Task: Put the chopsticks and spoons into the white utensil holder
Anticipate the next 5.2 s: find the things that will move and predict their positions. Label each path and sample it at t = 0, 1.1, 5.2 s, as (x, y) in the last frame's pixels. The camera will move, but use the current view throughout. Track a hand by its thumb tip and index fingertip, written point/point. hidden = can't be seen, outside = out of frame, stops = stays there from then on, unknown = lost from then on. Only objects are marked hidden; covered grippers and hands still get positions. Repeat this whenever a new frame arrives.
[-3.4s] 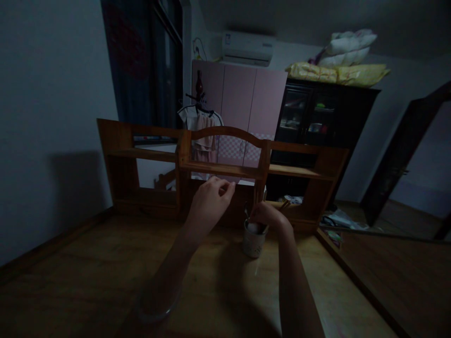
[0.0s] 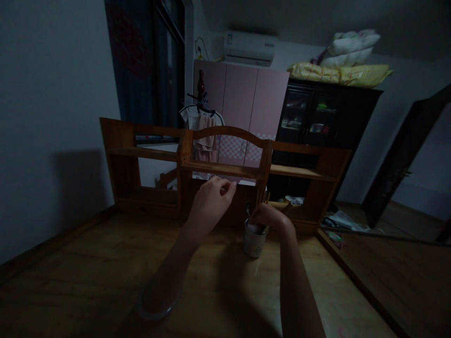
left hand: (235, 184)/(234, 190) (235, 184)/(234, 190) (263, 218)/(270, 212)

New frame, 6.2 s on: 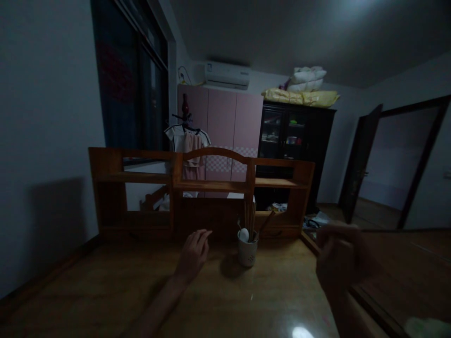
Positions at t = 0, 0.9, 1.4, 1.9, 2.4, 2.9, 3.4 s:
white utensil holder: (247, 250) (246, 247) (233, 258) (228, 264) (230, 259) (229, 258) (228, 262)
bunch of chopsticks and spoons: (249, 224) (249, 225) (219, 237) (204, 250) (200, 254) (201, 256) (199, 260)
left hand: (206, 241)/(214, 232) (213, 251)/(213, 246) (218, 257)/(223, 248) (216, 253)/(219, 245) (216, 256)/(212, 237) (221, 257)/(217, 240) (220, 256)/(214, 239)
right hand: (324, 231)/(316, 231) (242, 257)/(248, 241) (233, 274)/(237, 248) (233, 279)/(232, 250) (238, 272)/(236, 245) (244, 262)/(235, 246) (243, 269)/(231, 248)

